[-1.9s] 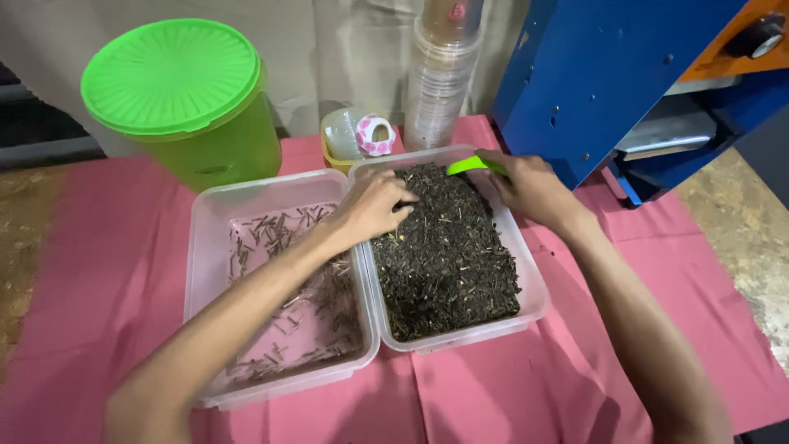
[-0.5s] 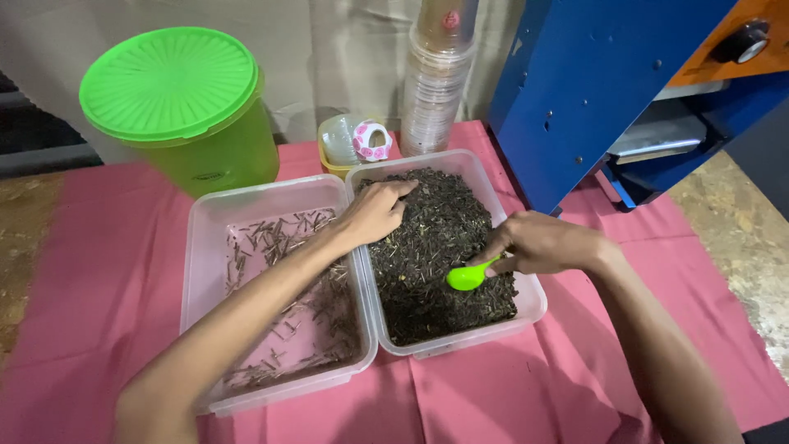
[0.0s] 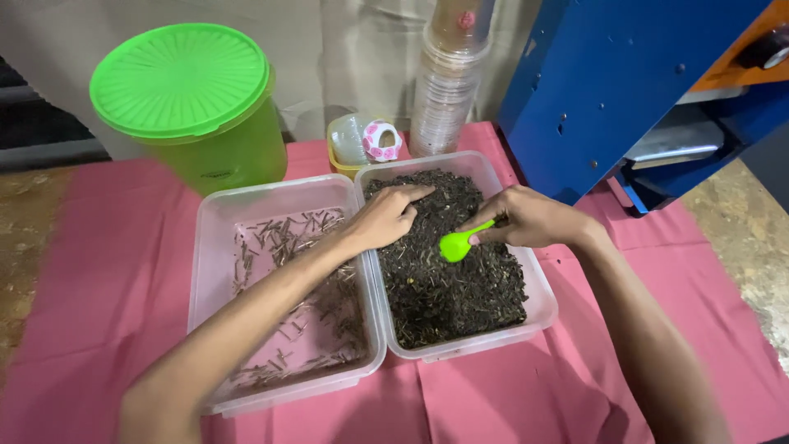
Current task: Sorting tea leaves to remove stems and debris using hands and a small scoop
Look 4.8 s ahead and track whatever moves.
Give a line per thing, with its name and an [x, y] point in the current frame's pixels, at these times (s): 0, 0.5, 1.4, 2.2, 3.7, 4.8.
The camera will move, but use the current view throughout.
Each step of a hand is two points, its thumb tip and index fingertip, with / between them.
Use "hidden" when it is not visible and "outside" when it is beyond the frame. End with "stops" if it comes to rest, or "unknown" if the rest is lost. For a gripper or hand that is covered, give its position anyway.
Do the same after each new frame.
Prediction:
small green plastic scoop: [462, 241] [449, 215] [448, 222] [448, 202] [501, 305] [440, 211]
left hand: [409, 207]/[435, 192] [408, 208]/[434, 191] [405, 201]/[423, 188] [418, 203]/[429, 191] [425, 226]/[432, 201] [408, 201]/[417, 187]
right hand: [469, 244]/[454, 240] [451, 217]/[438, 209] [449, 222]/[439, 217] [448, 212]/[444, 201] [505, 302]/[501, 293] [439, 197]/[438, 204]

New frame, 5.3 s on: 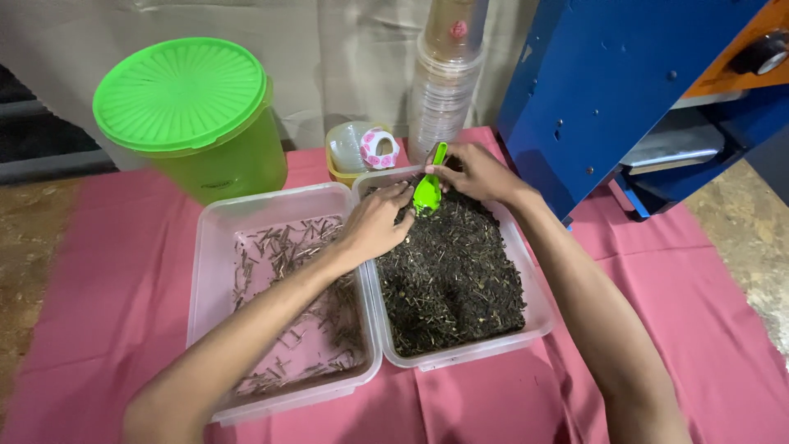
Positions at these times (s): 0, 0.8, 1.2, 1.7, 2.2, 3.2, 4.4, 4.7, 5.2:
small green plastic scoop: [430, 184] [481, 227] [478, 261] [463, 194] [452, 180] [453, 235] [395, 192] [432, 183] [426, 192]
left hand: [404, 221]/[416, 202] [424, 231]/[430, 215] [422, 224]/[426, 194] [411, 217]/[419, 182] [416, 216]/[422, 202] [391, 199]/[399, 192] [377, 188]/[383, 173] [383, 194]/[392, 180] [394, 205]/[407, 191]
right hand: [443, 190]/[440, 192] [484, 210]/[480, 211] [475, 248]/[470, 244] [469, 186]/[460, 169] [450, 183]/[447, 165] [438, 226]/[452, 223] [391, 204]/[391, 193] [429, 192]/[439, 177] [427, 203]/[430, 192]

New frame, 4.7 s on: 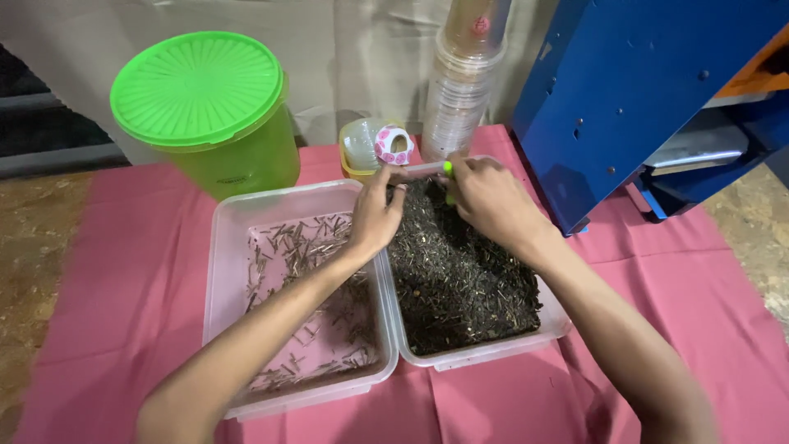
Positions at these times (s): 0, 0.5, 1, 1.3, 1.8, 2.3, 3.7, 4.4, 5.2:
small green plastic scoop: [449, 180] [444, 189] [444, 186] [450, 172] [466, 221] [496, 270] [475, 259] [500, 253] [496, 282]
left hand: [399, 190]/[408, 177] [411, 202]/[424, 188] [408, 197]/[421, 185] [411, 202]/[418, 207] [413, 205]/[419, 204] [411, 202]/[420, 197] [419, 207]/[427, 201] [417, 206]/[425, 199] [412, 204]/[424, 202]
right hand: [446, 189]/[456, 174] [444, 200]/[447, 189] [442, 195]/[444, 181] [447, 159]/[458, 158] [456, 205]/[469, 221] [483, 256]/[501, 262] [500, 272]/[482, 269] [526, 264]/[506, 259] [512, 278]/[496, 278]

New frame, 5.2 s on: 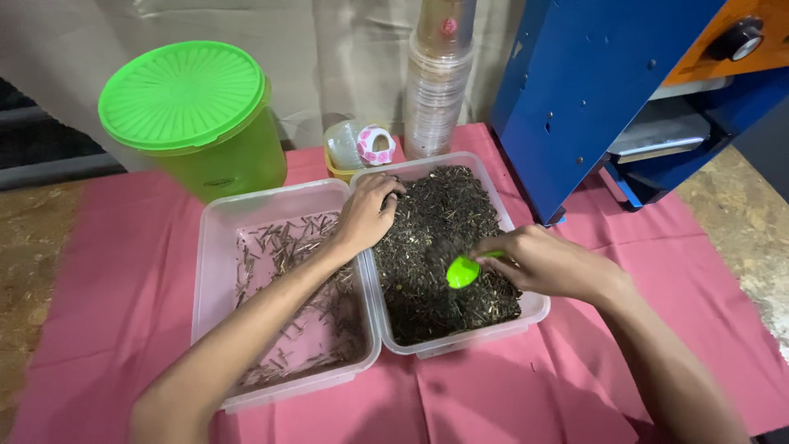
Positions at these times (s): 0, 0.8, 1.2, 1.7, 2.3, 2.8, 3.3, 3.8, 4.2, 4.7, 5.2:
small green plastic scoop: [470, 268] [428, 200] [476, 169] [465, 180] [445, 185] [481, 226] [446, 195] [462, 166] [460, 177] [464, 173] [457, 211]
left hand: [392, 199]/[404, 196] [404, 211]/[411, 201] [409, 216]/[415, 205] [423, 208]/[423, 199] [410, 196]/[414, 182] [409, 213]/[422, 200] [397, 200]/[397, 200] [398, 203]/[400, 206] [407, 213]/[411, 201] [415, 203]/[425, 191] [395, 189]/[405, 183]
right hand: [484, 263]/[470, 264] [437, 196]/[434, 187] [476, 166]/[482, 161] [471, 178]/[466, 171] [443, 189]/[441, 189] [481, 208]/[485, 208] [437, 190]/[445, 180] [468, 166]/[459, 160] [451, 186]/[461, 188] [453, 179]/[458, 179] [482, 214]/[472, 214]

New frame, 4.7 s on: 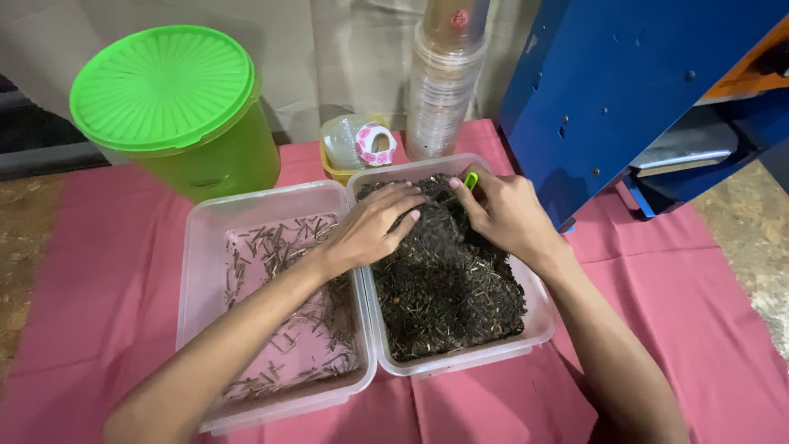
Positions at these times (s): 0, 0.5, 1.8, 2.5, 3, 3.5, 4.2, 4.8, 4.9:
small green plastic scoop: [470, 184] [461, 224] [435, 266] [471, 210] [470, 212] [475, 210] [450, 201] [331, 239] [323, 251]
left hand: [416, 216]/[427, 201] [396, 198]/[406, 191] [401, 200]/[409, 194] [396, 206]/[410, 203] [414, 230]/[420, 220] [417, 224]/[418, 222] [414, 221]/[415, 221] [303, 273]/[312, 257] [294, 282]/[298, 268]
right hand: [458, 190]/[463, 189] [487, 229]/[477, 228] [441, 278]/[433, 271] [481, 223]/[471, 212] [489, 209]/[487, 197] [482, 207]/[480, 193] [461, 188]/[459, 165] [339, 230]/[327, 213] [332, 247]/[331, 238]

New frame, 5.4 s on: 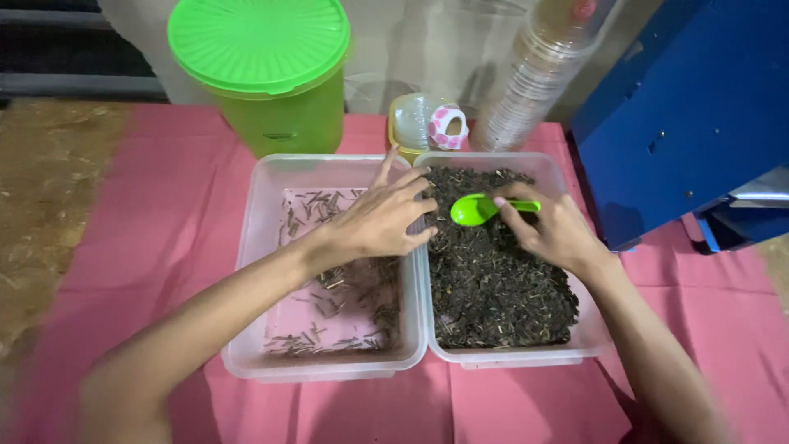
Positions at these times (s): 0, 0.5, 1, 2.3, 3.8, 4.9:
small green plastic scoop: [487, 207] [506, 201] [547, 184] [551, 190] [566, 313] [541, 251]
left hand: [430, 233]/[433, 214] [450, 238]/[451, 238] [470, 194]/[467, 191] [467, 196]/[478, 187] [472, 194]/[481, 176] [467, 193]/[476, 180]
right hand: [500, 206]/[495, 198] [518, 193]/[512, 191] [536, 180]/[547, 192] [535, 187]/[537, 188] [557, 317]/[595, 314] [552, 244]/[551, 258]

